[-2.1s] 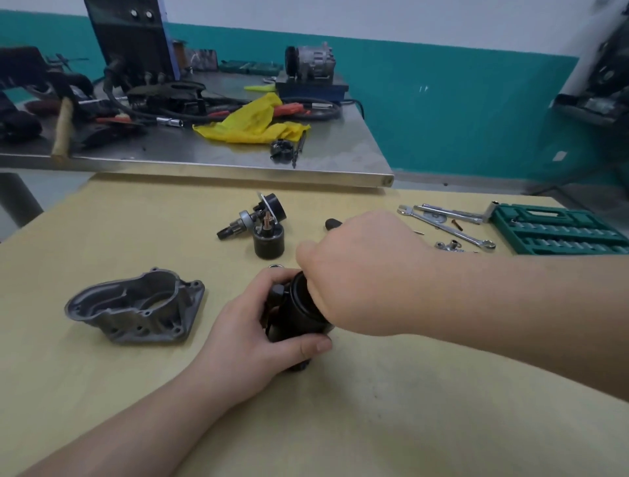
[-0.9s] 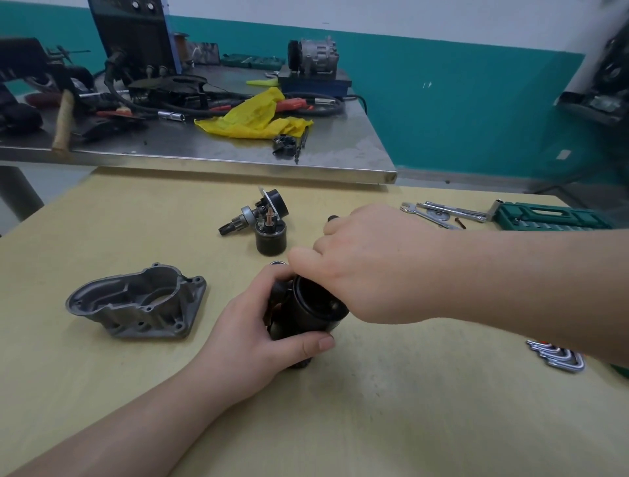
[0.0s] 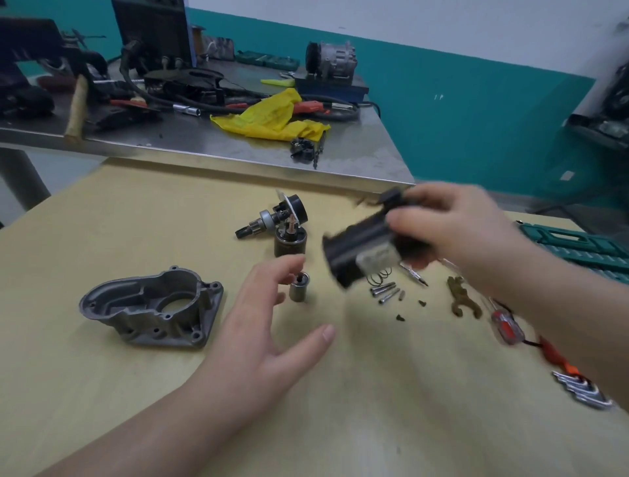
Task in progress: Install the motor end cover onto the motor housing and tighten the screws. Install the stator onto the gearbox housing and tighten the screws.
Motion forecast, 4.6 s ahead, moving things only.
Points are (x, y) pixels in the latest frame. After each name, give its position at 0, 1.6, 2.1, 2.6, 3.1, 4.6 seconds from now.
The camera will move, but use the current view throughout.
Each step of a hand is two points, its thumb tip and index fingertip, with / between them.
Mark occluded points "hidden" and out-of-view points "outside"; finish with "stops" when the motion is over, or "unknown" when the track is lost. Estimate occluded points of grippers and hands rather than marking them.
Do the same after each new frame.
black cylindrical motor housing: (374, 244) hidden (376, 217) stops
pinion gear shaft assembly with silver plate: (275, 216) (281, 198) (356, 339) (350, 329) (370, 361) (365, 353)
small dark screw: (400, 318) (400, 318) (400, 318) (400, 318) hidden (364, 313)
left hand: (326, 331)/(306, 263) (318, 334)/(324, 329) unknown
right hand: (388, 221)/(386, 212) (300, 185)/(299, 195) (380, 342)/(375, 345) (415, 314)/(408, 303) (398, 307)/(396, 315) (383, 333)/(377, 309)

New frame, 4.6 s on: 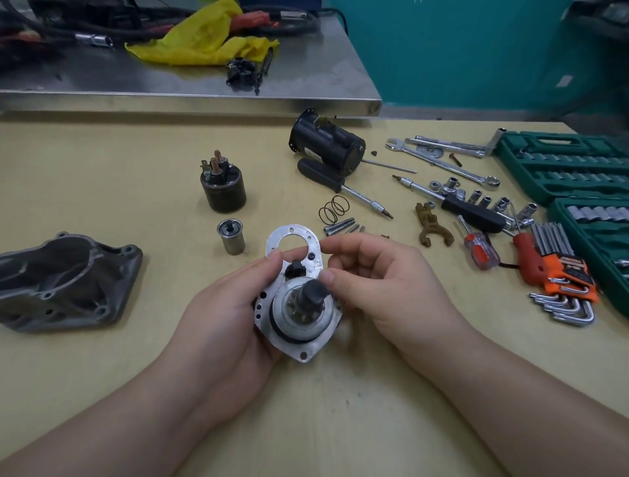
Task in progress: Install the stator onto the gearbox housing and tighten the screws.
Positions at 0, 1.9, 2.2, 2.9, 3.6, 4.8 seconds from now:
pinion gear shaft assembly with silver plate: (299, 305) (311, 327) (325, 325) (354, 295) (365, 299) (357, 334)
black solenoid with copper terminals: (223, 187) (223, 187) (223, 187) (223, 187) (267, 181) (233, 265)
small dark screw: (311, 257) (324, 250) (324, 229) hidden hidden hidden
left hand: (279, 256)/(309, 253) (303, 247)/(322, 248) (294, 262)/(321, 245) (255, 166)/(233, 129) (253, 164)/(299, 150) (220, 219)/(271, 238)
right hand: (325, 277)/(319, 250) (327, 261)/(331, 286) (328, 261)/(319, 276) (360, 223)/(327, 234) (374, 235)/(340, 241) (344, 265)/(323, 269)

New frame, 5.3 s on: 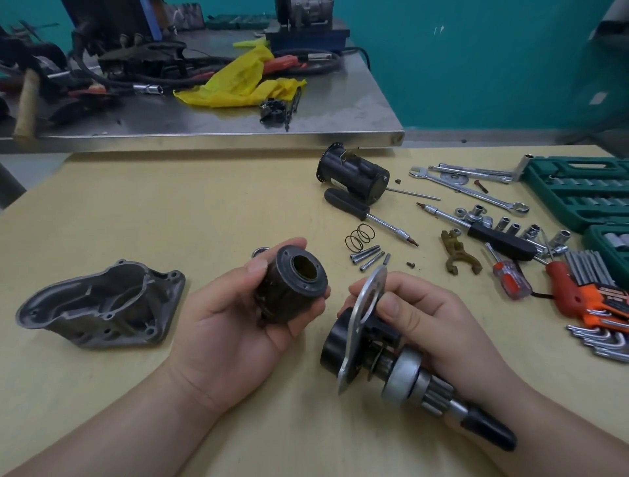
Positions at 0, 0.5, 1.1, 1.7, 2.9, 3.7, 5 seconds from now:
pinion gear shaft assembly with silver plate: (390, 366) (413, 381) (406, 392) (406, 350) (394, 383) (390, 389) (371, 393)
black solenoid with copper terminals: (291, 284) (311, 282) (318, 293) (305, 286) (294, 290) (314, 303) (304, 300)
small dark screw: hidden (388, 290) hidden hidden (366, 299) hidden hidden
left hand: (275, 276)/(306, 251) (322, 315)/(302, 243) (338, 330)/(307, 250) (285, 266)/(313, 258) (259, 244)/(317, 265) (344, 335)/(332, 253) (328, 292)/(347, 286)
right hand: (379, 304)/(350, 297) (400, 305)/(331, 277) (384, 302)/(328, 269) (387, 276)/(332, 286) (368, 303)/(322, 297) (357, 311)/(315, 293) (338, 312)/(316, 302)

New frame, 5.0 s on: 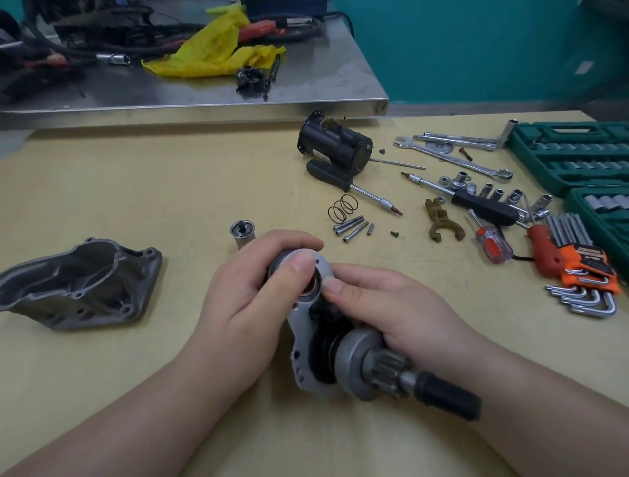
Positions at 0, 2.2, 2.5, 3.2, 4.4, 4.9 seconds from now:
pinion gear shaft assembly with silver plate: (352, 356) (342, 351) (336, 352) (333, 350) (346, 363) (347, 358)
black solenoid with copper terminals: (283, 269) (287, 283) (283, 285) (287, 286) (300, 297) (299, 294)
small dark screw: hidden hidden (309, 283) (310, 285) hidden (321, 294)
left hand: (305, 257)/(327, 252) (291, 249)/(306, 260) (283, 249)/(292, 274) (288, 253)/(303, 274) (297, 260)/(315, 275) (295, 260)/(314, 273)

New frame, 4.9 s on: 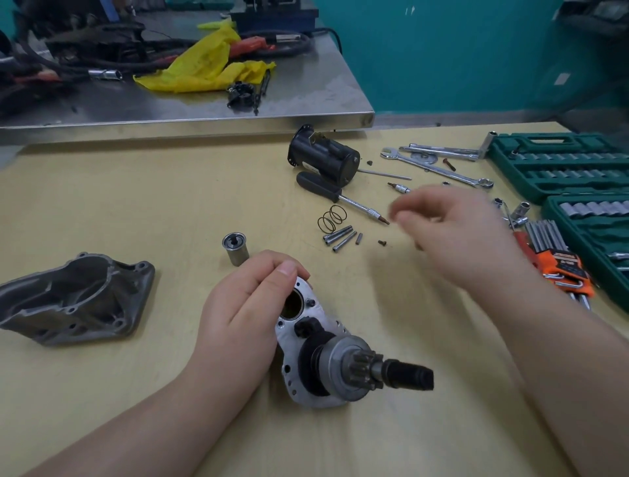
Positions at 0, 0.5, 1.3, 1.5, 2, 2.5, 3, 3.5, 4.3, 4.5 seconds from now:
pinion gear shaft assembly with silver plate: (337, 365) (330, 347) (315, 317) stops
black solenoid with copper terminals: (290, 304) (279, 295) (260, 278) stops
black-handled bit screwdriver: (400, 188) (448, 206) (395, 229) (397, 220) (419, 214) (400, 227) (394, 227) (391, 234) (385, 214) (385, 211)
small dark screw: (311, 303) (299, 293) (277, 274) stops
left hand: (285, 271)/(304, 283) (271, 263)/(290, 269) (250, 249)/(269, 255) (248, 249)/(267, 253) (249, 245)/(271, 257) stops
right hand: (399, 215)/(390, 216) (458, 206)/(458, 193) (379, 214)/(385, 170) (371, 249)/(364, 238) (388, 225)/(417, 188) (371, 238)/(395, 207) (364, 238)/(386, 211) (389, 236)/(377, 167) (400, 209)/(440, 146) (425, 205)/(449, 142)

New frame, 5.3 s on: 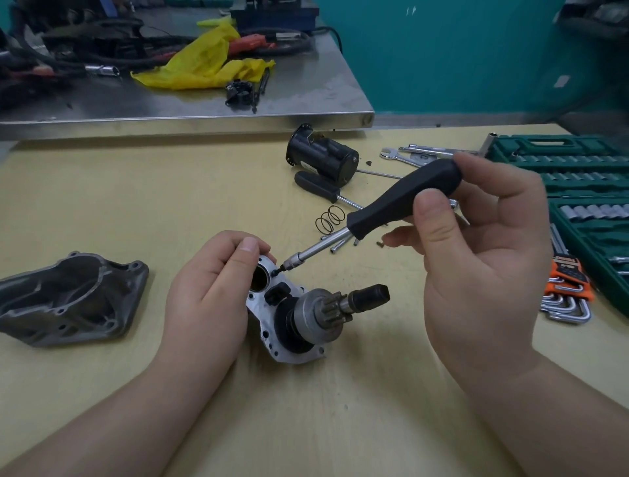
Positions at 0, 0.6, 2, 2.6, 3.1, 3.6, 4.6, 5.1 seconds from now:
left hand: (245, 245)/(268, 254) (249, 247)/(271, 259) (245, 241)/(263, 240) stops
right hand: (428, 195)/(458, 166) (436, 191)/(441, 159) (437, 182)/(459, 171) (430, 201)/(445, 167) (434, 199)/(445, 167) (440, 197)/(451, 165) (430, 193)/(454, 171) (418, 196)/(455, 173)

